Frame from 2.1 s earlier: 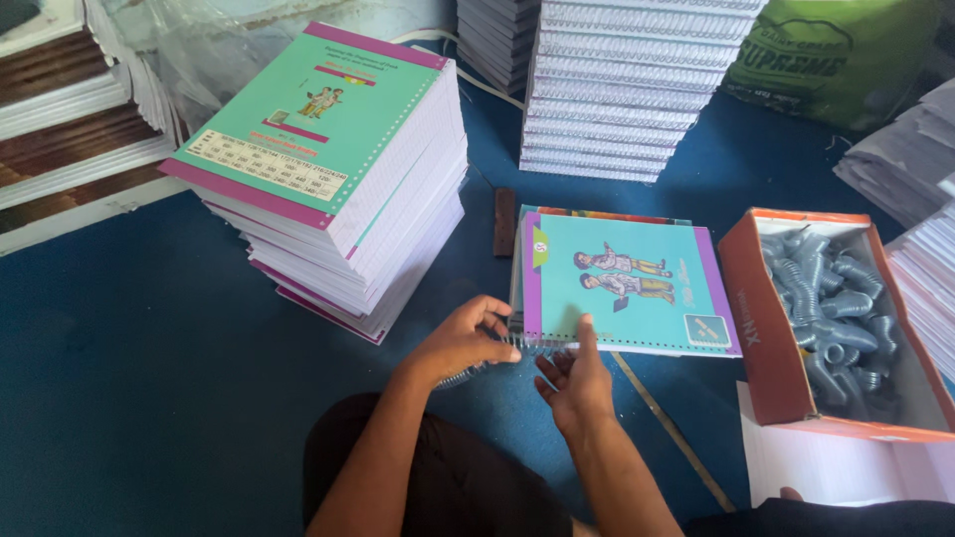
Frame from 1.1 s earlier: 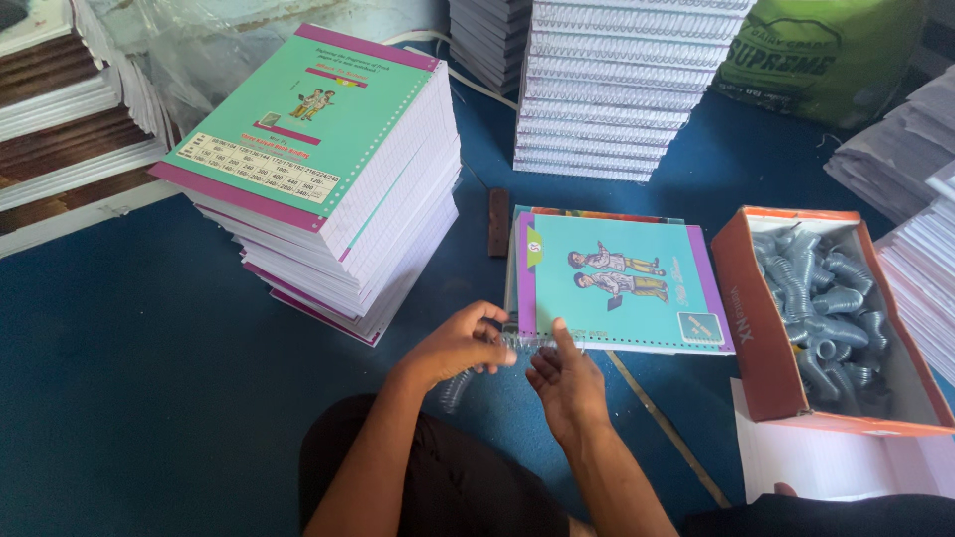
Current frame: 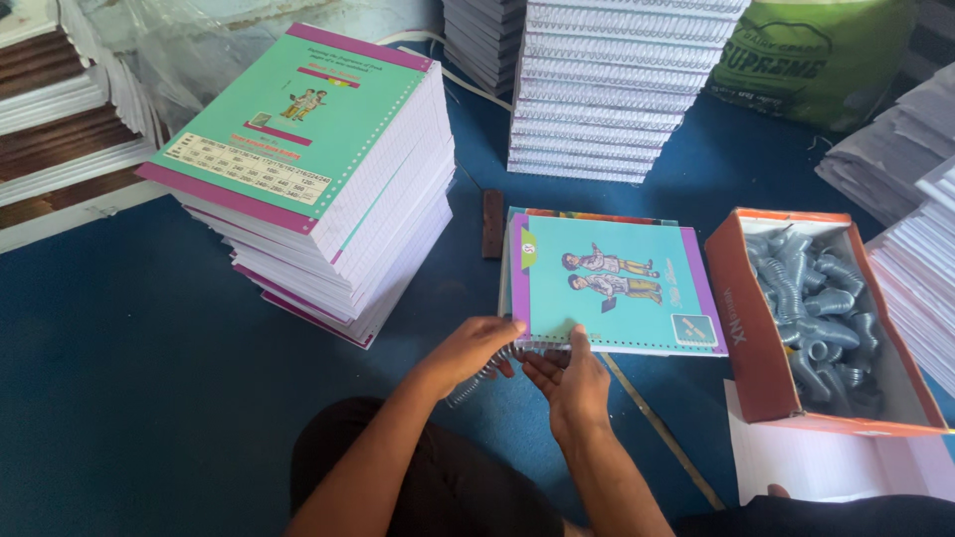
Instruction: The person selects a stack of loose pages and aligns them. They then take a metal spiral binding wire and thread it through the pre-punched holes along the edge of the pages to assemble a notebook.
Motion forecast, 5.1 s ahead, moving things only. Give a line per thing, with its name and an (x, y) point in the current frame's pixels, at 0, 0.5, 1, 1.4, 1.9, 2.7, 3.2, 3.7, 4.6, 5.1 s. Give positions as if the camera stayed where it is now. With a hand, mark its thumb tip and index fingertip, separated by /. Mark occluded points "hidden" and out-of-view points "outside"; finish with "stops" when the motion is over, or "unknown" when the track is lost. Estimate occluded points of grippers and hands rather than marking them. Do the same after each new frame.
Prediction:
left hand: (523, 323)/(530, 339) (519, 322)/(524, 338) (514, 321)/(520, 333) (517, 352)/(509, 326) (512, 356)/(505, 327) (512, 338)/(508, 337) (510, 325)/(506, 346) (509, 328)/(503, 330) (510, 348)/(501, 344) (507, 348)/(499, 351)
right hand: (585, 329)/(553, 337) (572, 328)/(554, 334) (575, 326)/(559, 340) (575, 314)/(551, 348) (574, 330)/(556, 345) (582, 336)/(562, 336) (563, 340)/(559, 328) (551, 344)/(548, 331) (580, 330)/(559, 334) (587, 328)/(567, 334)

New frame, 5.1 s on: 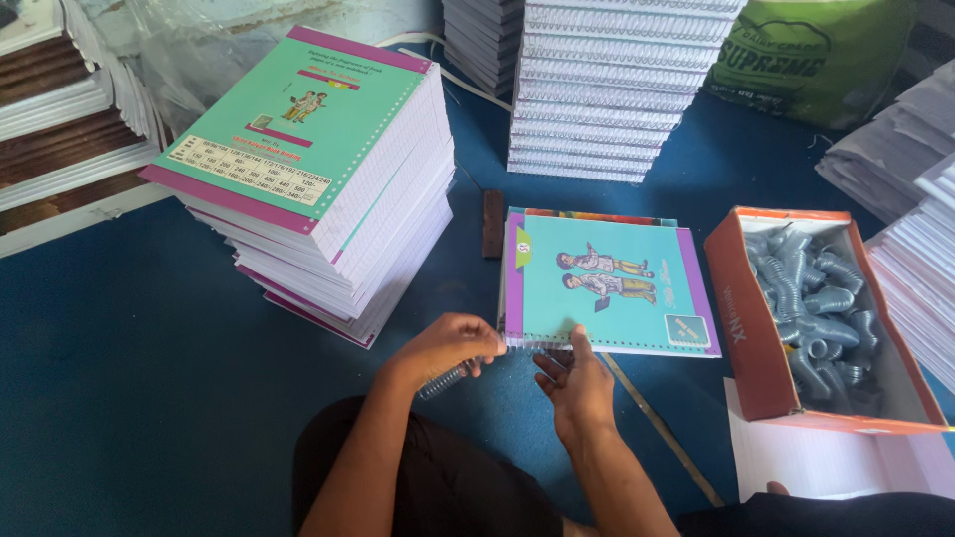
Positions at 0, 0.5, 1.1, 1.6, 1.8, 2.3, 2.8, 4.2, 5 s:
left hand: (503, 349)/(496, 352) (505, 339)/(497, 361) (499, 332)/(492, 347) (505, 337)/(495, 351) (506, 352)/(498, 347) (504, 367)/(501, 337) (503, 358)/(499, 346) (502, 364)/(500, 323) (504, 355)/(501, 327)
right hand: (582, 329)/(563, 335) (560, 338)/(558, 323) (546, 337)/(545, 336) (549, 335)/(544, 336) (557, 330)/(545, 349) (591, 334)/(567, 343) (591, 333)/(567, 336) stops

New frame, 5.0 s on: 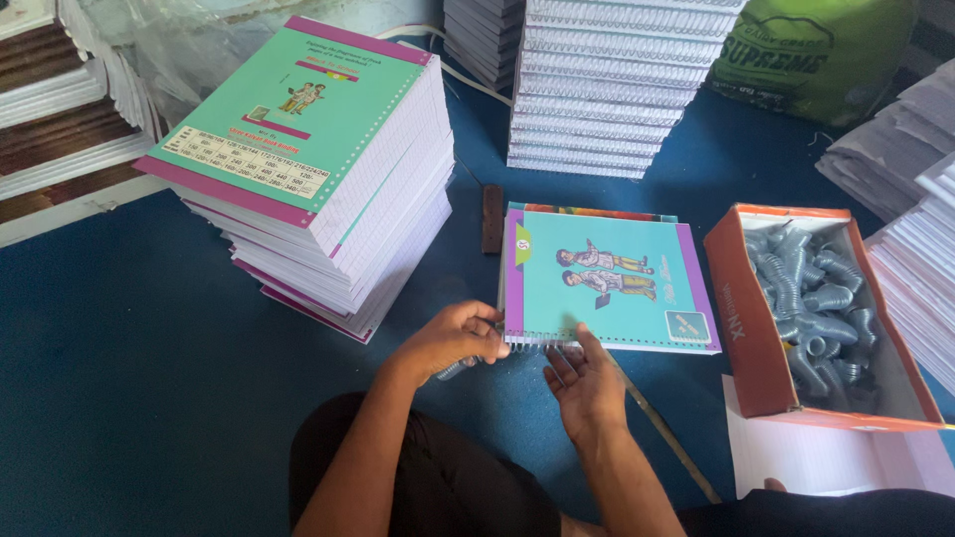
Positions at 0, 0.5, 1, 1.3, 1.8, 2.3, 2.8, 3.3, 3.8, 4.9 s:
left hand: (504, 351)/(501, 322) (508, 317)/(507, 337) (508, 347)/(500, 318) (506, 330)/(497, 330) (506, 336)/(495, 325) (506, 349)/(499, 318) (502, 335)/(497, 329) (502, 342)/(497, 323) (502, 316)/(500, 335) (497, 324)/(491, 325)
right hand: (584, 328)/(573, 333) (594, 323)/(577, 339) (590, 322)/(566, 339) (563, 330)/(556, 328) (562, 327)/(551, 338) (591, 331)/(570, 333) (599, 327)/(571, 330) (600, 327)/(577, 335) (600, 330)/(575, 324) (563, 327)/(551, 330)

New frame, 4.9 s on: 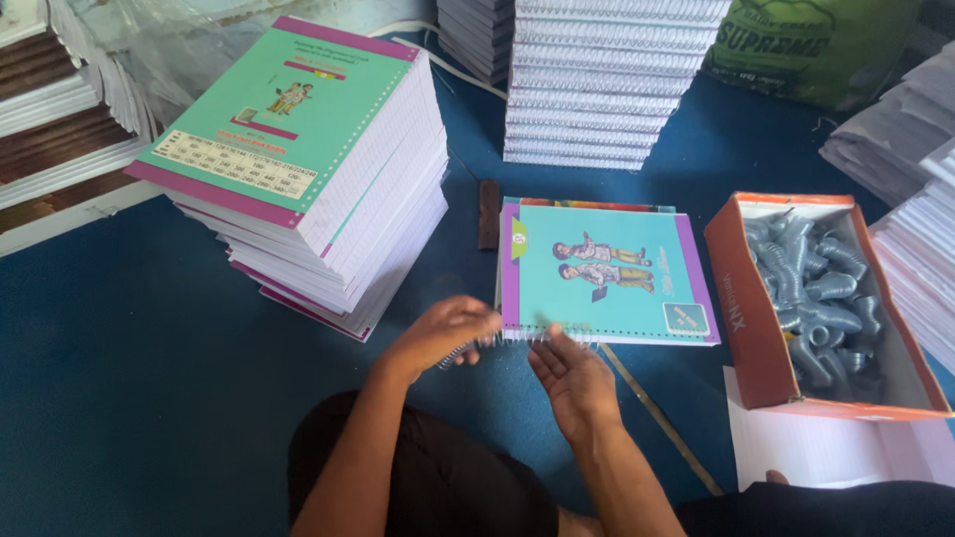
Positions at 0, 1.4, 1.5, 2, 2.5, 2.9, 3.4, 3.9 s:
left hand: (492, 323)/(488, 324) (531, 325)/(535, 336) (533, 322)/(536, 339) (525, 327)/(527, 322) (516, 318)/(523, 322) (520, 312)/(527, 330) (520, 308)/(531, 332) (519, 324)/(524, 321)
right hand: (558, 325)/(549, 328) (599, 327)/(580, 328) (598, 333)/(584, 331) (597, 334)/(579, 332) (579, 339)/(578, 326) (576, 336)/(575, 332) (602, 347)/(578, 337) (597, 330)/(582, 333)

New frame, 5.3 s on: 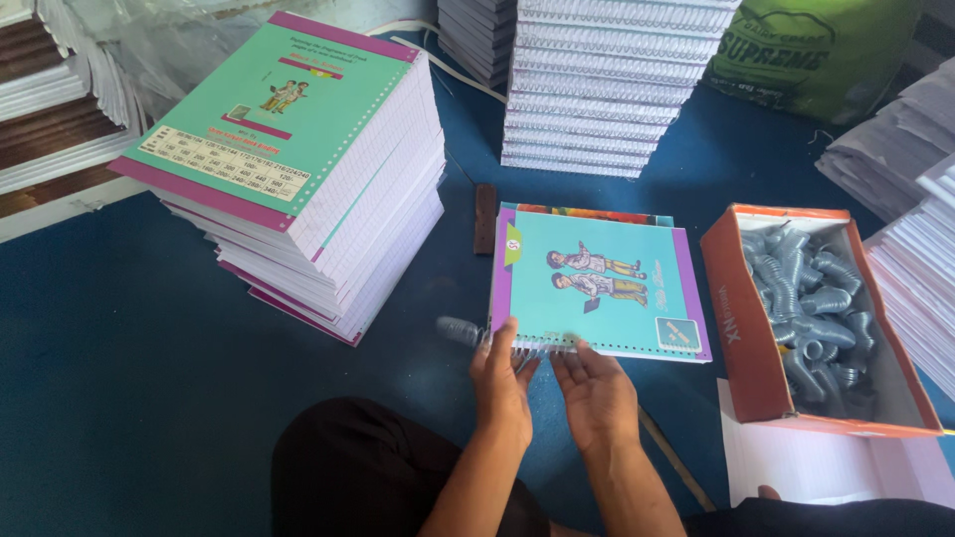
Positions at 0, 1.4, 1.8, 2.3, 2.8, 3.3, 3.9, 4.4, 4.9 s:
left hand: (509, 323)/(517, 328) (525, 338)/(523, 335) (519, 323)/(525, 325) (524, 329)/(529, 322) (519, 326)/(528, 342) (509, 337)/(514, 329) (512, 325)/(522, 332) (529, 329)/(532, 347) (523, 328)/(528, 343)
right hand: (589, 340)/(580, 331) (606, 339)/(588, 337) (594, 343)/(584, 334) (583, 341)/(580, 339) (608, 346)/(587, 341) (614, 338)/(593, 341) (615, 344)/(600, 331) (601, 349)/(599, 327) (594, 349)/(587, 340)

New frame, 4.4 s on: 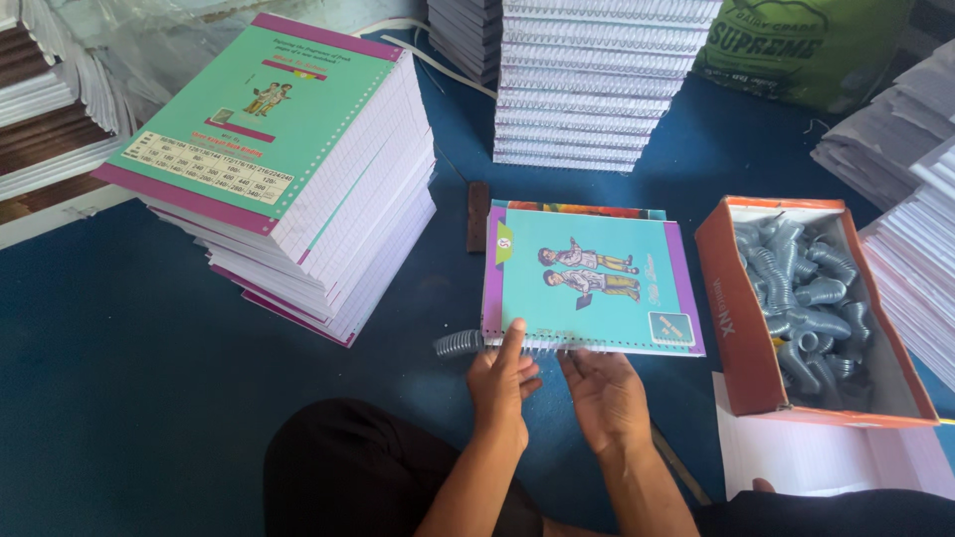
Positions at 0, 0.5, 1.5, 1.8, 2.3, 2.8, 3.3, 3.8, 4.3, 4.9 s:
left hand: (516, 329)/(521, 346) (510, 327)/(517, 342) (507, 325)/(515, 341) (523, 334)/(525, 337) (526, 329)/(528, 341) (523, 327)/(529, 345) (516, 337)/(520, 333) (515, 323)/(521, 326) (508, 324)/(509, 327) (514, 334)/(512, 324)
right hand: (588, 346)/(587, 325) (581, 347)/(576, 337) (596, 350)/(588, 333) (601, 338)/(586, 335) (597, 341)/(577, 337) (627, 340)/(596, 334) (624, 334)/(597, 336) (609, 338)/(598, 329) (589, 344)/(585, 336) (589, 343)/(582, 333)

